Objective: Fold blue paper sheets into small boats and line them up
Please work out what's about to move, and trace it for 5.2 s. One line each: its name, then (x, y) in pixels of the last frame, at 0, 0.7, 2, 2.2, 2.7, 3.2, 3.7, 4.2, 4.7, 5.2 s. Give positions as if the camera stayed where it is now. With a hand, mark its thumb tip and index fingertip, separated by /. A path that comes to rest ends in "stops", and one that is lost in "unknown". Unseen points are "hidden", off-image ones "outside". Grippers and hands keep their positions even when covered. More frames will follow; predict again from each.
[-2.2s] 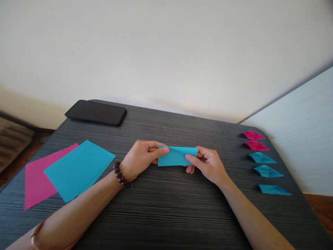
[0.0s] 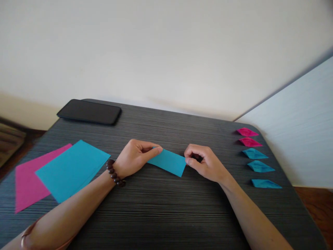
folded blue paper sheet: (168, 161) (169, 169) (179, 163) (170, 168) (163, 160) (173, 163) (173, 164) (165, 168) (163, 167) (166, 160)
left hand: (163, 150)/(165, 150) (168, 160)/(170, 159) (160, 152)/(163, 154) (166, 161)/(169, 162) (158, 152)/(159, 155) (160, 156)/(161, 159) (161, 155)/(165, 151) (163, 160)/(164, 163) (161, 160)/(161, 162) (161, 157)/(168, 153)
right hand: (187, 160)/(189, 164) (174, 164)/(172, 166) (183, 156)/(183, 159) (176, 163)/(174, 164) (186, 157)/(183, 162) (177, 159)/(175, 163) (178, 158)/(178, 161) (177, 162)/(175, 165) (179, 161)/(178, 164) (180, 153)/(179, 153)

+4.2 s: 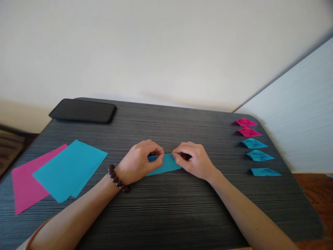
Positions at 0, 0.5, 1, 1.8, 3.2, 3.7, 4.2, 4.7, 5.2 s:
folded blue paper sheet: (164, 163) (161, 162) (165, 155) (164, 153) (162, 155) stops
left hand: (161, 155)/(162, 158) (159, 155)/(160, 157) (159, 152)/(166, 148) stops
right hand: (175, 156)/(173, 159) (178, 155)/(176, 158) (178, 147)/(177, 148) (177, 152)/(174, 148) (176, 152)/(172, 149) (177, 152)/(172, 149) (179, 161)/(167, 154) stops

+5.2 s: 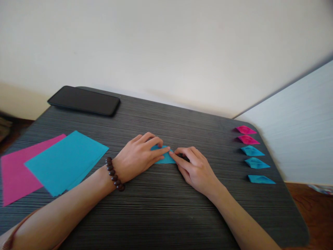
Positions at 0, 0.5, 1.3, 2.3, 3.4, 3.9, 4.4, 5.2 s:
folded blue paper sheet: (163, 156) (164, 156) (165, 155) (164, 159) (164, 159) (174, 158) (174, 156) (172, 148)
right hand: (178, 163)/(169, 154) (179, 163)/(169, 154) (178, 158)/(171, 154) (179, 159)/(175, 155) (181, 165)/(174, 156) (179, 155)/(175, 142) (173, 170)/(175, 153) (179, 164)/(174, 161)

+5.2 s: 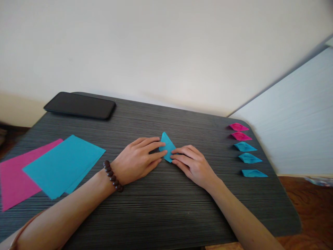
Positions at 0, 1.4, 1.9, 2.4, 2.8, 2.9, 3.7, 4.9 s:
left hand: (159, 159)/(168, 155) (162, 164)/(174, 158) stops
right hand: (175, 163)/(170, 160) (181, 153)/(179, 152) (179, 150)/(180, 151) (179, 150)/(180, 152) (179, 150)/(180, 152) (179, 150)/(180, 151) (179, 150)/(181, 151) (185, 151)/(182, 146)

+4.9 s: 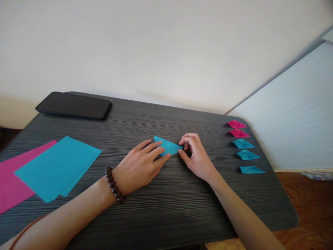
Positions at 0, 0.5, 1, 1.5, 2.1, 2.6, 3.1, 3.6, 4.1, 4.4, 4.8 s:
folded blue paper sheet: (168, 147) (167, 146) (168, 147) (168, 147) (167, 148) (167, 148) (167, 148) (163, 151) (165, 152) (163, 152) (162, 153)
left hand: (163, 164)/(172, 157) (163, 164)/(172, 157) (162, 164)/(171, 157) (160, 164)/(170, 159) (160, 166)/(168, 160) (161, 165)/(168, 160) (160, 160)/(167, 159) (159, 151)/(163, 144) (162, 154)/(163, 146) (160, 150)/(162, 145) (159, 151)/(162, 146)
right hand: (183, 150)/(180, 145) (181, 150)/(180, 143) (185, 149)/(182, 144) (179, 151)/(180, 144) (173, 155)/(177, 145) (173, 155)/(176, 145) (172, 156)/(174, 143) (172, 152)/(171, 144) (171, 154)/(171, 147) (169, 151)/(167, 145) (169, 151)/(163, 146)

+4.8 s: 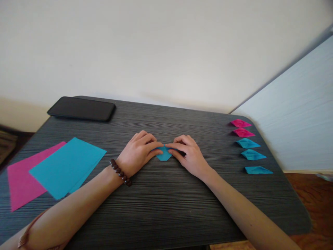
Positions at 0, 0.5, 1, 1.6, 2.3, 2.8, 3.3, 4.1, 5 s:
left hand: (161, 151)/(164, 146) (161, 155)/(163, 151) (158, 157)/(162, 149) (160, 157)/(164, 149) (159, 156)/(164, 148) (160, 157)/(165, 148) (156, 156)/(161, 149) (156, 155)/(163, 147) (159, 154)/(162, 144)
right hand: (171, 151)/(165, 146) (172, 155)/(165, 150) (174, 156)/(168, 150) (169, 147)/(171, 146) (183, 147)/(174, 142) (177, 144)/(174, 142) (175, 146)/(172, 142) (173, 147)/(173, 144) (173, 147)/(173, 146)

